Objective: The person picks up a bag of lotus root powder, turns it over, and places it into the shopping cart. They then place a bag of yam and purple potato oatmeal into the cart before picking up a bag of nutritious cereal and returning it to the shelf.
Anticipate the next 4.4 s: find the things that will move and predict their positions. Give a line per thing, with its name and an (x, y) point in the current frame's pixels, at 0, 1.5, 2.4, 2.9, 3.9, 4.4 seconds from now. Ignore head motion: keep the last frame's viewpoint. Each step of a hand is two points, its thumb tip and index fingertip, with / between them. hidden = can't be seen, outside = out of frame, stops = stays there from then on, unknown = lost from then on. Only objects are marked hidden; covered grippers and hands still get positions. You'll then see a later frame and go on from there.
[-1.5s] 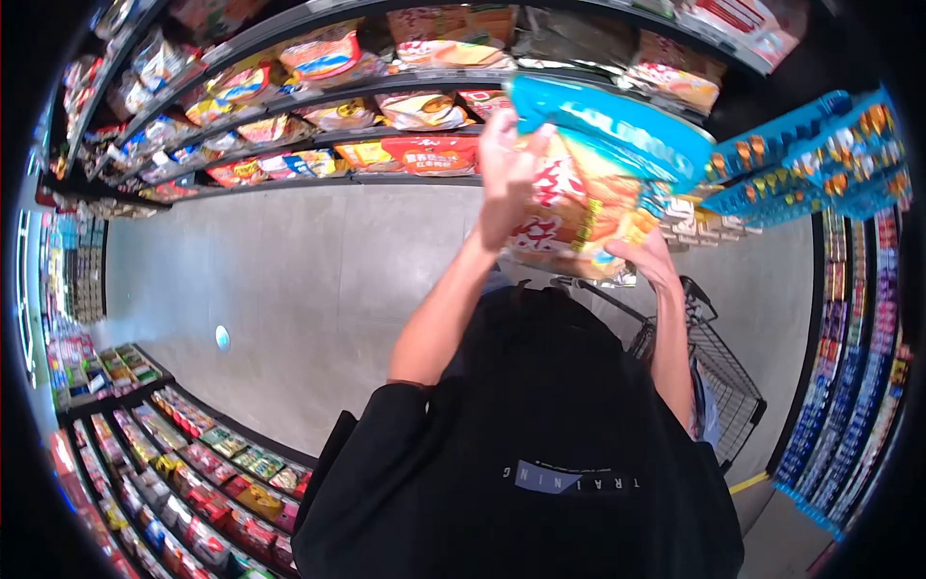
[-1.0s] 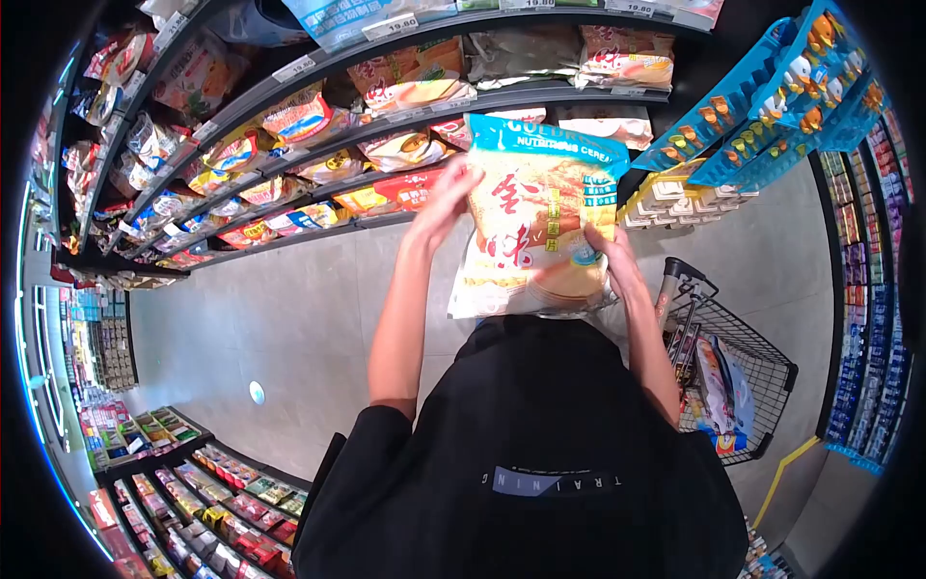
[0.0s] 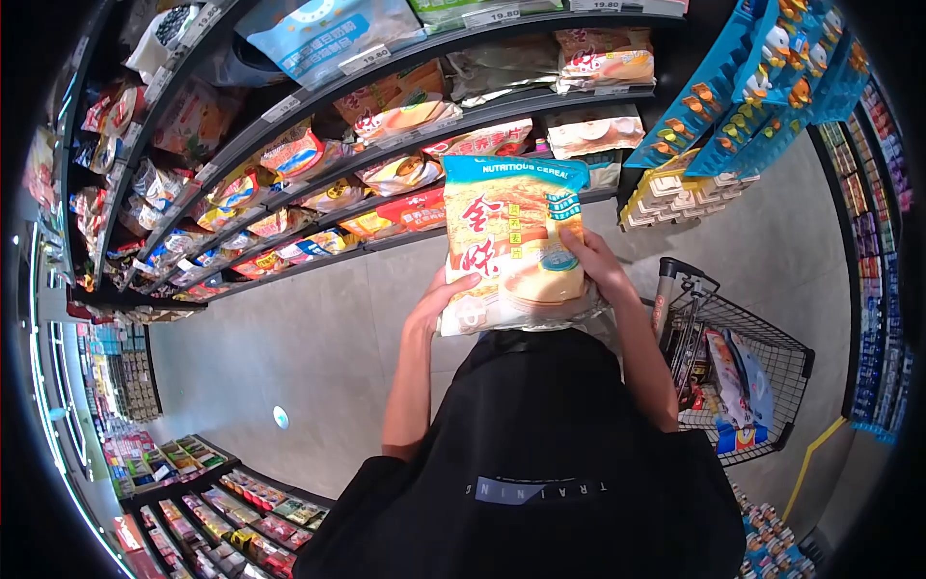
teal and yellow cereal bag: (517, 243) (497, 226) (502, 226) (500, 223) (529, 213) (723, 275)
left hand: (479, 278)/(478, 257) (456, 249)/(456, 231) (453, 246)/(465, 237) (453, 243)/(466, 234) (477, 227)/(490, 223) (678, 243)/(674, 241)
right hand: (563, 232)/(551, 237) (553, 203)/(544, 211) (557, 208)/(547, 213) (558, 206)/(547, 214) (588, 205)/(577, 207) (758, 325)/(749, 311)

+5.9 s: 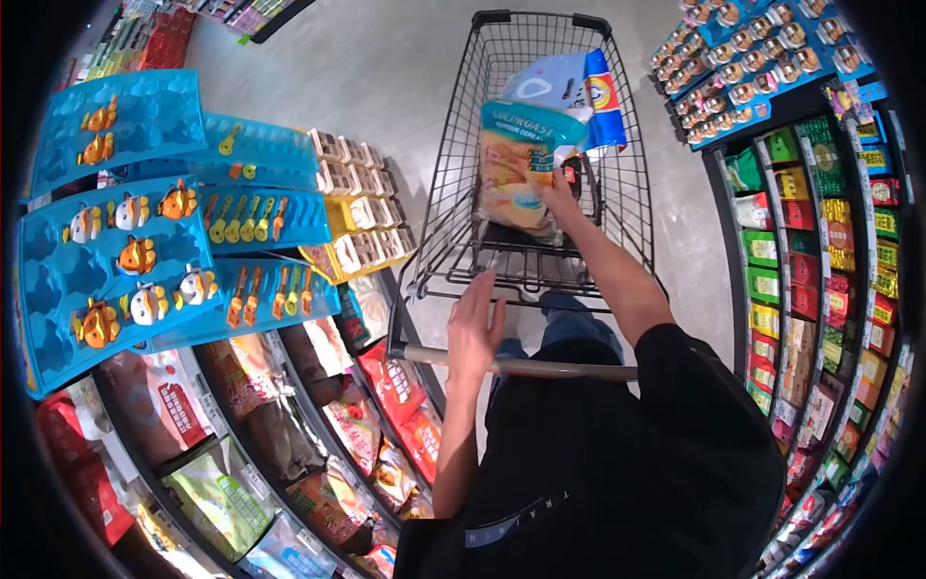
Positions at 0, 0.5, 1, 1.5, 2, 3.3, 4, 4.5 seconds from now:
teal and yellow cereal bag: (521, 166) (530, 160) (536, 136) (537, 113) (535, 109) (536, 128) stops
black wire shopping cart: (538, 188) (538, 188) (538, 188) (538, 188) (538, 188) (554, 269) (586, 368) (588, 372)
left hand: (500, 301)/(490, 276) (496, 306)/(493, 280) (417, 396)/(391, 383) (499, 461)/(499, 456) (525, 459)/(524, 454) (556, 462)/(558, 453) (600, 480)/(598, 473) (605, 480)/(605, 473)
right hand: (535, 178)/(540, 166) (542, 183)/(562, 176) (534, 185)/(545, 176) (540, 180)/(548, 177) (543, 169)/(557, 175) (507, 384)/(506, 359) (557, 441)/(563, 424) (572, 441)/(576, 432)

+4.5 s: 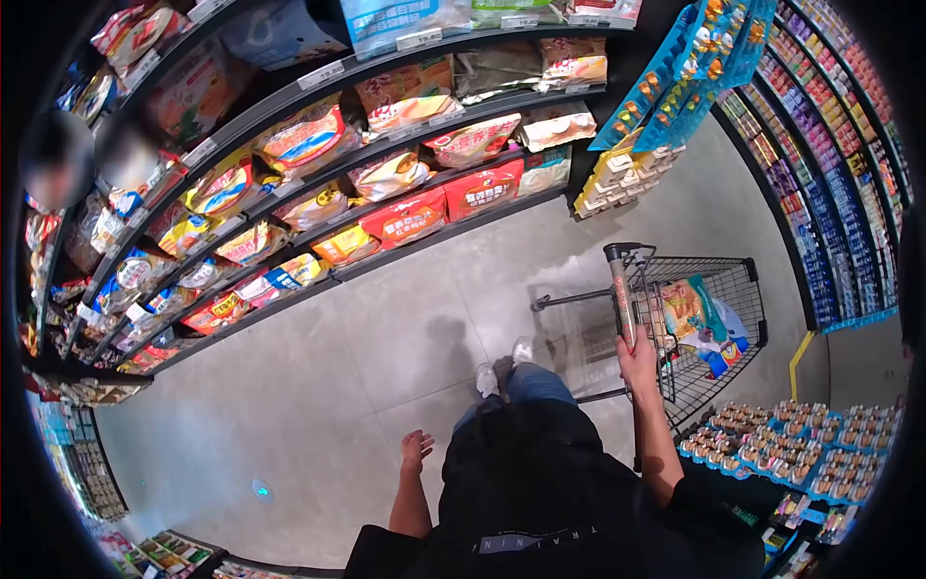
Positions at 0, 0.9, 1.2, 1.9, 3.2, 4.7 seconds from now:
black wire shopping cart: (690, 326) (679, 281) (648, 294) (540, 350) (328, 412) (289, 426)
left hand: (420, 431)/(421, 430) (415, 341)/(418, 338) (375, 392)/(378, 392) (286, 444)/(294, 443) (213, 411)/(219, 411) (224, 429)/(231, 429)
right hand: (619, 339)/(630, 340) (619, 276)/(625, 293) (612, 261)/(615, 290) (485, 313)/(494, 345) (273, 380)/(283, 407) (245, 401)/(254, 422)

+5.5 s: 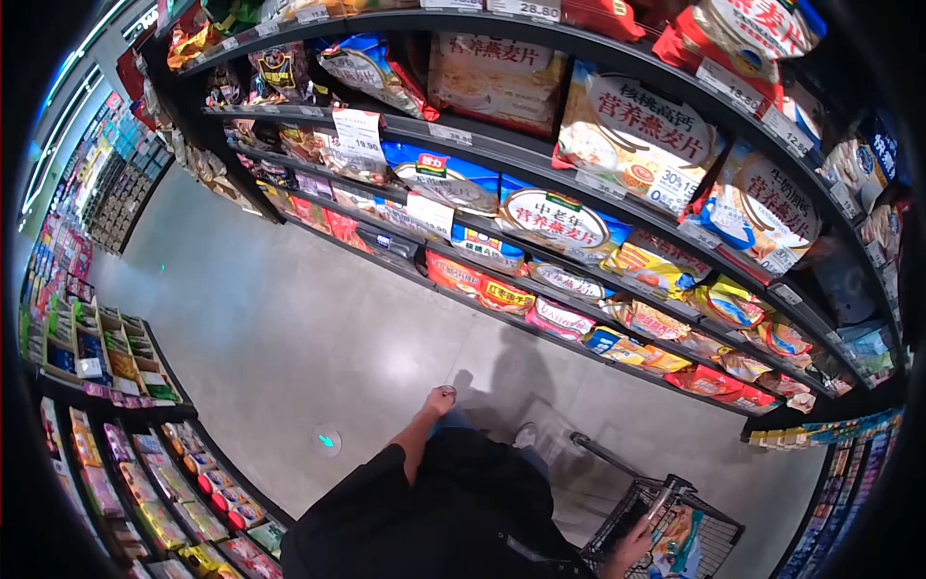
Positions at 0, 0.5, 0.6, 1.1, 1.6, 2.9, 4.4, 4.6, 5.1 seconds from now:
black wire shopping cart: (673, 536) (598, 537) (588, 539) (600, 549) (626, 559) (523, 543) (238, 388) (243, 380) (250, 390)
left hand: (451, 394)/(455, 395) (352, 343)/(355, 346) (346, 344)/(349, 347) (367, 363)/(370, 366) (433, 356)/(438, 357) (440, 472)/(448, 464) (236, 340)/(245, 331) (242, 337)/(251, 328) (238, 332)/(250, 320)
right hand: (647, 519)/(637, 530) (583, 522)/(596, 533) (574, 521)/(586, 533) (554, 518)/(547, 535) (571, 512)/(561, 528) (423, 518)/(410, 518) (213, 365)/(224, 379) (207, 356)/(215, 373) (205, 349)/(216, 367)

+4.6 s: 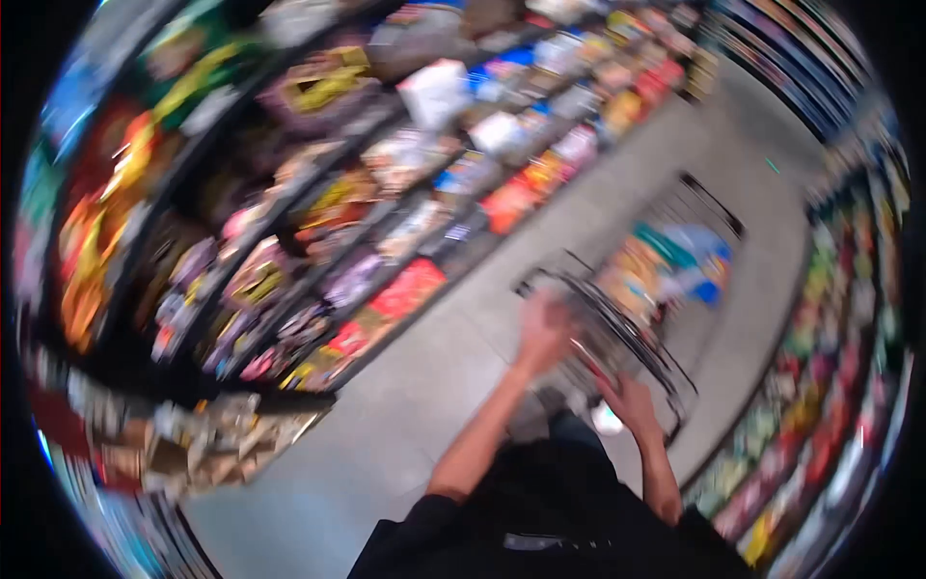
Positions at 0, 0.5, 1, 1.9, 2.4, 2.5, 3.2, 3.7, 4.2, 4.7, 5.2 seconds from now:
teal and yellow cereal bag: (644, 269) (644, 269) (644, 269) (644, 269) (644, 269) (644, 269) (644, 269) (644, 269) (644, 269) (757, 104) (753, 104)
black wire shopping cart: (648, 289) (649, 287) (661, 258) (717, 217) (735, 193) (739, 189) (749, 155) (753, 142) (754, 140) stops
left hand: (571, 331)/(565, 310) (574, 317)/(566, 290) (611, 250)/(601, 232) (696, 155)/(686, 157) (735, 139)/(729, 136) (738, 135)/(733, 132) (755, 107)/(747, 108) (757, 90)/(750, 92) (757, 88)/(750, 89) (754, 83)/(751, 82) (754, 78)/(751, 79)
right hand: (599, 382)/(615, 385) (599, 365)/(615, 368) (647, 289)/(651, 300) (726, 185)/(729, 199) (767, 163)/(770, 178) (770, 157)/(773, 171) (781, 127)/(781, 135) (780, 109)/(781, 116) (778, 101)/(781, 107) (765, 108)/(768, 115) (759, 107)/(763, 112)

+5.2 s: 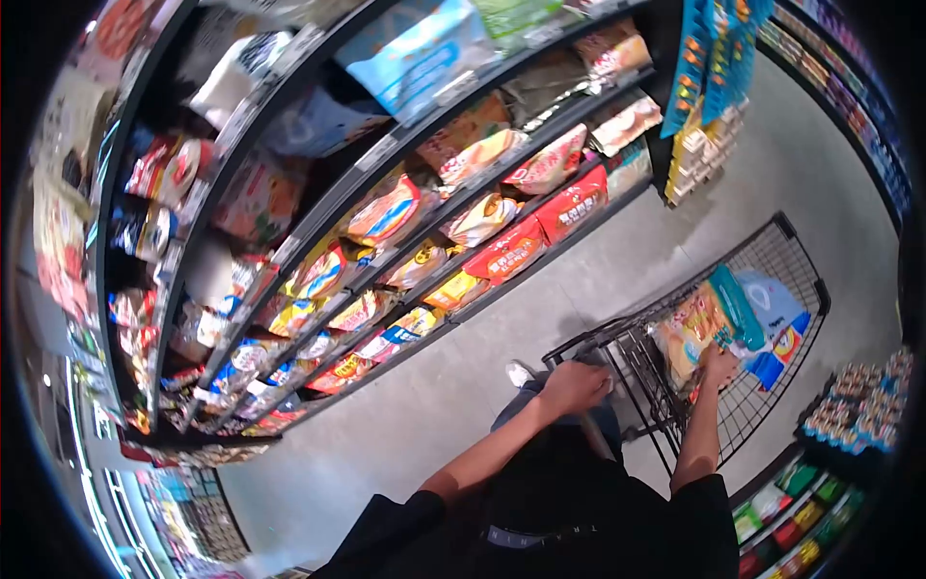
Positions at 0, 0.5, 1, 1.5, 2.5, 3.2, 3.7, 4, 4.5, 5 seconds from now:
teal and yellow cereal bag: (705, 327) (738, 313) (704, 282) (600, 311) (600, 324) (523, 215) (515, 198) (527, 205) (551, 228) (557, 226)
black wire shopping cart: (705, 347) (733, 330) (762, 324) stops
left hand: (607, 382)/(596, 382) (619, 382)/(607, 380) (557, 318)/(573, 298) (547, 374)/(548, 329) (550, 369)/(550, 342) (495, 260)/(491, 248) (490, 236)/(486, 218) (506, 250)/(498, 230) (533, 273)/(521, 251) (543, 273)/(529, 253)
right hand: (712, 342)/(723, 348) (745, 337)/(754, 330) (744, 331)/(759, 310) (658, 308)/(657, 297) (631, 373)/(644, 325) (562, 248)/(572, 218) (552, 232)/(558, 208) (567, 242)/(569, 219) (590, 263)/(587, 239) (598, 265)/(595, 240)

